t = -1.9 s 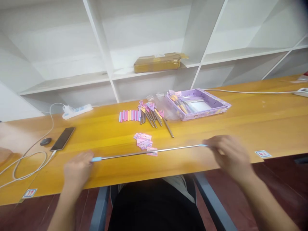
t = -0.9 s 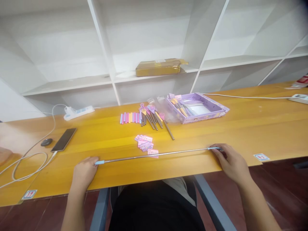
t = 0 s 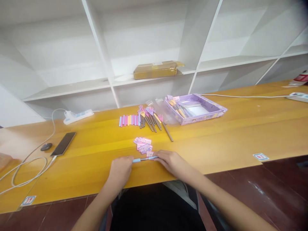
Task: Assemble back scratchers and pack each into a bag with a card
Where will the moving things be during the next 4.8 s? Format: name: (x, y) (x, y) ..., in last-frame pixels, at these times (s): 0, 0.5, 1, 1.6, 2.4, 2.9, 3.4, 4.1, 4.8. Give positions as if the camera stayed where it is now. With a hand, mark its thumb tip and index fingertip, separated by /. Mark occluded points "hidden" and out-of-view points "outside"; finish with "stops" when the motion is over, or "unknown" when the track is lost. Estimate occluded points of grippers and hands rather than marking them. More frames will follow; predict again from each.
light blue telescopic back scratcher: (146, 159) (151, 161) (150, 160) (151, 161) (151, 149) (145, 144) (159, 142) (155, 165) (153, 157)
clear plastic bag: hidden hidden hidden (169, 114) (155, 135) (138, 165) (117, 153) (116, 149) (118, 149)
left hand: (128, 162)/(131, 165) (143, 164)/(136, 169) (141, 161)/(135, 168) (141, 161)/(135, 168) (141, 165)/(152, 167) (141, 160)/(147, 171) (126, 153)/(134, 155) (133, 155)/(133, 158) (135, 156)/(134, 156)
right hand: (157, 160)/(151, 160) (165, 121)/(169, 118) (172, 121)/(172, 123) (172, 112)/(173, 115) (147, 218)/(153, 198) (148, 151)/(147, 150) (159, 150)/(159, 154) (162, 161)/(163, 168) (159, 157)/(160, 159)

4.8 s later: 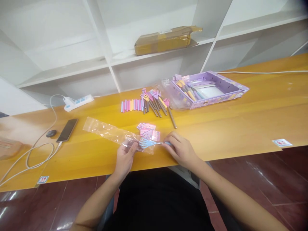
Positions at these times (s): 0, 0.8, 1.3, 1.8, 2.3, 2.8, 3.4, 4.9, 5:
light blue telescopic back scratcher: (156, 143) (146, 145) (143, 148) (140, 146) (134, 142) (136, 140) (130, 137) (139, 141) (139, 141)
clear plastic bag: (118, 135) (130, 140) (131, 142) (122, 136) (126, 136) (131, 136) (128, 136) (132, 134) (131, 134)
left hand: (137, 143)/(136, 142) (132, 141)/(132, 140) (139, 144)/(142, 145) (136, 142)/(138, 142) (145, 148)/(148, 148) (152, 154)/(155, 156) (145, 147)/(145, 147) (155, 159)/(156, 160) (156, 159)/(157, 159)
right hand: (163, 143)/(163, 144) (159, 151)/(160, 151) (155, 156)/(158, 157) (159, 163)/(159, 160) (156, 159)/(156, 156) (153, 161)/(161, 157) (162, 157)/(156, 154) (156, 155)/(158, 152) (156, 155)/(157, 151)

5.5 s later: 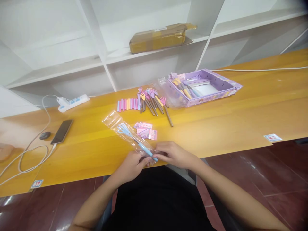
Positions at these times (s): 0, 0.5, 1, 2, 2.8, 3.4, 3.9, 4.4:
light blue telescopic back scratcher: (138, 142) (142, 138) (145, 140) (145, 173) stops
clear plastic bag: (131, 135) (136, 132) (142, 134) (143, 169) (146, 165) stops
pink printed card: (153, 135) (153, 135) (153, 135) (152, 135) (160, 143) (154, 130) (143, 135) (143, 133)
left hand: (151, 157)/(151, 165) (151, 155)/(148, 164) (151, 158)/(147, 167) (130, 145)/(122, 150) (139, 148)/(133, 133) (128, 154)/(139, 133) (121, 158)/(138, 132) (119, 160)/(137, 133)
right hand: (153, 156)/(159, 160) (153, 152)/(158, 158) (153, 155)/(157, 158) (155, 143)/(151, 135) (158, 145)/(157, 144) (157, 117)/(156, 119) (145, 131)/(146, 131) (149, 132)/(148, 133)

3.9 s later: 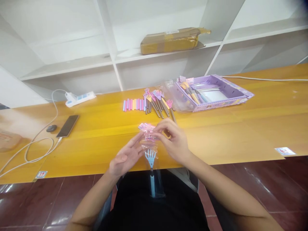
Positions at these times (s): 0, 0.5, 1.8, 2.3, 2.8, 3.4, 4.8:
left hand: (127, 157)/(144, 132) (125, 159)/(144, 133) (125, 161)/(145, 135) (125, 163)/(146, 134) (124, 166)/(145, 138) (127, 163)/(144, 134) (136, 165)/(136, 134)
right hand: (152, 132)/(153, 132) (157, 133)/(155, 134) (155, 133)/(156, 133) (159, 130)/(160, 131) (157, 135)/(154, 135) (158, 135)/(151, 132) (156, 135)/(152, 131)

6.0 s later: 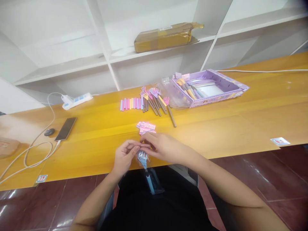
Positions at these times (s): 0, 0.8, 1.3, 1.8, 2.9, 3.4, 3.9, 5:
light blue telescopic back scratcher: (147, 173) (146, 178) (225, 62) (198, 90) (196, 90) stops
clear plastic bag: (147, 169) (146, 173) (233, 50) (197, 88) stops
pink printed card: (143, 145) (144, 155) outside (186, 75) stops
left hand: (139, 146)/(139, 145) (140, 154)/(140, 152) (133, 150)/(141, 143) (145, 154)/(151, 149) (108, 102)/(112, 101) (95, 105)/(98, 107) unknown
right hand: (141, 150)/(143, 146) (149, 191)/(153, 187) (211, 82)/(224, 62) (205, 89)/(205, 87) (169, 96)/(168, 100) (168, 99)/(166, 102) (160, 105)/(159, 106) (157, 105)/(159, 105)

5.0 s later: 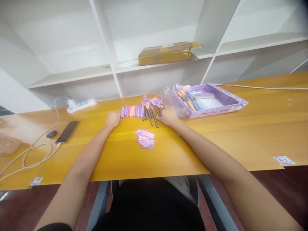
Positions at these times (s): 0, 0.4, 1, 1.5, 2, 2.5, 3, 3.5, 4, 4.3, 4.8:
light blue telescopic back scratcher: hidden (159, 104) (158, 101) (202, 144) (188, 166) (183, 162) (181, 163) (182, 165) (165, 151) (161, 152) (157, 159)
light blue handle sleeve: (122, 112) (122, 112) (121, 111) (120, 141) (144, 159) (142, 160) (142, 164) (142, 164) (128, 154) (124, 153) (132, 158)
left hand: (121, 113)/(119, 111) (118, 111)/(120, 112) (121, 115)/(121, 113) (115, 146)/(115, 146) (137, 161)/(140, 161) (135, 161)/(138, 164) (136, 164)/(141, 164) (136, 165)/(141, 165) (124, 154)/(125, 150) (117, 153)/(117, 153) (126, 158)/(125, 158)
right hand: (158, 114)/(160, 114) (159, 111)/(160, 114) (160, 105)/(164, 111) (173, 146)/(169, 150) (168, 158)/(169, 159) (174, 154)/(168, 159) (172, 156)/(168, 163) (170, 159)/(166, 164) (185, 146)/(185, 149) (182, 148)/(186, 154) (172, 159)/(178, 165)

